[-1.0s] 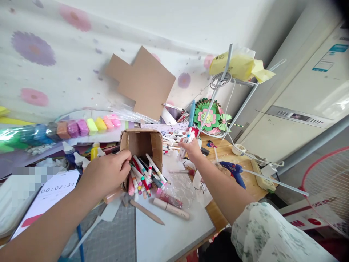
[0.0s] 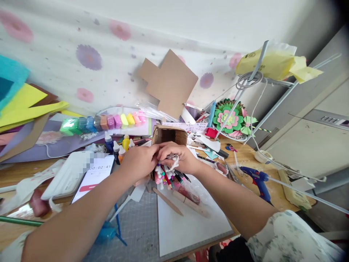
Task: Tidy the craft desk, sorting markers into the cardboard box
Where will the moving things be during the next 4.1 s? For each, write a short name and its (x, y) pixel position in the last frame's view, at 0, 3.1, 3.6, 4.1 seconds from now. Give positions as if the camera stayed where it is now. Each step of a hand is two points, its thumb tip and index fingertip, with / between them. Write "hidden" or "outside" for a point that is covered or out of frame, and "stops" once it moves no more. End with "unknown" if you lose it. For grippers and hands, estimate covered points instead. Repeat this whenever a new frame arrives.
open cardboard box: (170, 141) (129, 123) (141, 127) (148, 131)
few black and white markers: hidden hidden (200, 139) (195, 149)
left hand: (156, 154)/(157, 152) (113, 131)/(115, 131) (123, 135)/(125, 138) (130, 140)/(131, 143)
right hand: (161, 164)/(163, 162) (177, 151)/(176, 144) (195, 134)/(193, 132) (187, 148)/(190, 144)

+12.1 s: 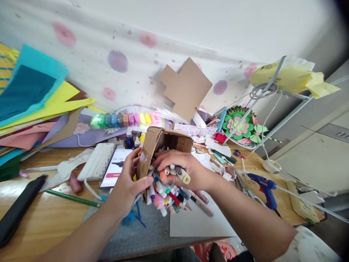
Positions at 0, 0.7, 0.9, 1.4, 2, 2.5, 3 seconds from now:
open cardboard box: (162, 151) (164, 154) (163, 153) (163, 153) (163, 155) (167, 156) (171, 158)
bunch of orange, white and black markers: (172, 173) (163, 174) (162, 174) hidden hidden hidden hidden
left hand: (152, 174)/(142, 149) (153, 176)/(143, 149) (153, 176)/(143, 150) (153, 176)/(143, 150) (156, 177)/(146, 151) (156, 178)/(146, 151) (159, 182)/(150, 152)
right hand: (161, 185)/(157, 175) (168, 181)/(166, 185) (173, 179)/(162, 187) (221, 150)/(215, 148) (168, 150)/(162, 150) (249, 239)/(242, 233) (189, 170)/(175, 175)

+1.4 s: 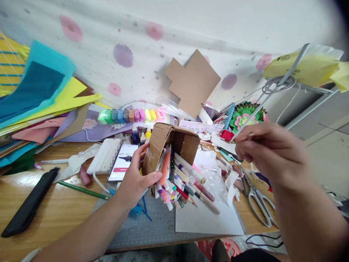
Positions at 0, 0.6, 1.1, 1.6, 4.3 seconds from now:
open cardboard box: (170, 149) (170, 151) (173, 152) (177, 154) hidden
white paper and cardboard scraps: hidden hidden (236, 191) hidden (199, 170)
left hand: (160, 171)/(149, 145) (162, 173)/(152, 147) (163, 173)/(152, 146) (166, 178)/(156, 148) unknown
right hand: (232, 146)/(227, 144) (174, 146)/(167, 146) (262, 240)/(254, 234) (196, 167)/(182, 171) (209, 148)/(209, 148)

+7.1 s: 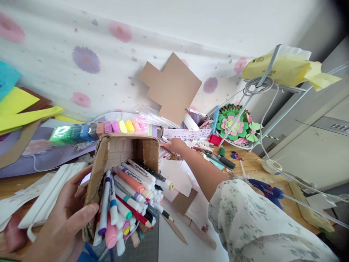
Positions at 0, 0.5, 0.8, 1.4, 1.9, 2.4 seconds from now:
open cardboard box: (124, 167) (128, 166) (132, 164) (129, 171) (128, 171) (133, 170)
bunch of peach and brown markers: (166, 144) (192, 144) (200, 151) (124, 205) (128, 193) (116, 204)
left hand: (104, 194)/(94, 169) (106, 196)/(96, 169) (111, 197)/(100, 169) (117, 208)/(104, 174) (117, 207)/(104, 174) (113, 208)/(103, 175)
right hand: (169, 150)/(170, 147) (189, 150)/(191, 151) (197, 167)/(198, 166) (149, 193)/(149, 192) (144, 167)/(151, 175) (154, 227)/(142, 215)

